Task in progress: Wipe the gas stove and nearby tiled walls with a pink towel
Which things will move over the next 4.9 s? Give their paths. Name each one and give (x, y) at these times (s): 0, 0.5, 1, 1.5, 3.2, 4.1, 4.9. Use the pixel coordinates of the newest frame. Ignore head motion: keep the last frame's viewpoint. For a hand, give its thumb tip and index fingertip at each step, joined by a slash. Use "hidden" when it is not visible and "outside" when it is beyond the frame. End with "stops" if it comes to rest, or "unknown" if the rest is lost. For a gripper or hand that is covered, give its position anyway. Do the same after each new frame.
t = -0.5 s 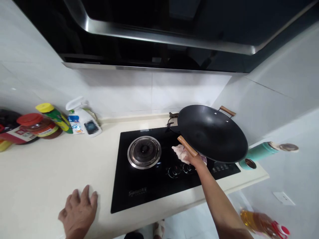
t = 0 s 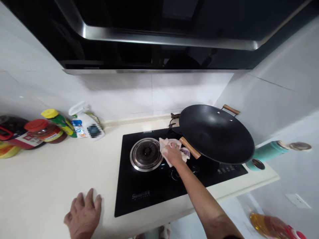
pink towel: (173, 150) (142, 200) (155, 184) (161, 184) (190, 158) (176, 202) (182, 174)
right hand: (163, 154)/(164, 147) (134, 218)/(133, 200) (158, 186)/(156, 171) (149, 201)/(148, 183) (195, 156)/(198, 150) (181, 203)/(178, 195) unknown

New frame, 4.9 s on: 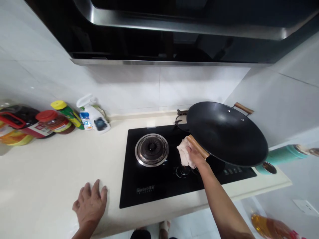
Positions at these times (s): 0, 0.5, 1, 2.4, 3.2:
pink towel: (186, 172) (190, 159) (173, 139) (186, 185) (163, 183)

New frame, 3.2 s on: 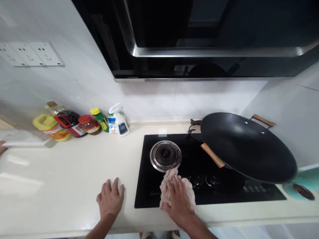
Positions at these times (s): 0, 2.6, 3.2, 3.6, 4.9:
pink towel: (176, 191) hidden (160, 204) (161, 197) (143, 173)
left hand: (120, 186)/(116, 179) (121, 190)/(119, 181) (121, 189)/(118, 181) (158, 202)/(161, 185) (147, 173)/(146, 163)

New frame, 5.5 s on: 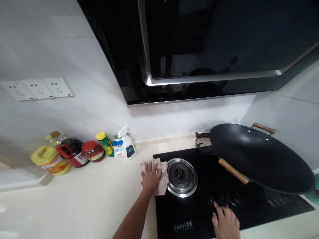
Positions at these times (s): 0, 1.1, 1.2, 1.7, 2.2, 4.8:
pink towel: (155, 176) (148, 215) (147, 208) (135, 182) (123, 217) (116, 234)
left hand: (160, 170)/(157, 164) (159, 218)/(154, 201) (156, 201)/(153, 187) (141, 175)/(139, 168) (131, 207)/(127, 197) outside/(121, 221)

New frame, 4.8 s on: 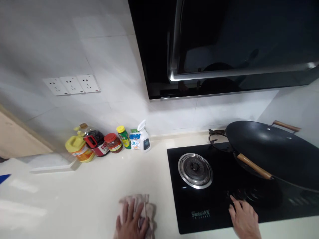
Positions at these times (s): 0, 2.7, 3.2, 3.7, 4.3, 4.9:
pink towel: (137, 215) hidden hidden hidden (206, 214) (194, 215)

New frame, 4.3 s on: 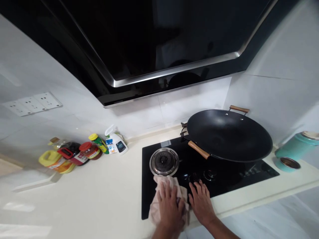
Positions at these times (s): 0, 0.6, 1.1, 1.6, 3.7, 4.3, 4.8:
pink towel: (168, 201) (158, 205) (172, 187) (184, 212) (152, 222) (179, 213) (163, 220)
left hand: (178, 200)/(175, 187) (161, 202)/(161, 191) (183, 188)/(179, 178) (195, 220)/(195, 202) (158, 226)/(153, 215) (169, 220)/(167, 202) (135, 203)/(132, 197)
right hand: (191, 194)/(189, 184) (190, 193)/(189, 184) (189, 193)/(190, 184) (195, 194)/(192, 188) (194, 193)/(192, 190) (186, 216)/(183, 203) outside/(152, 223)

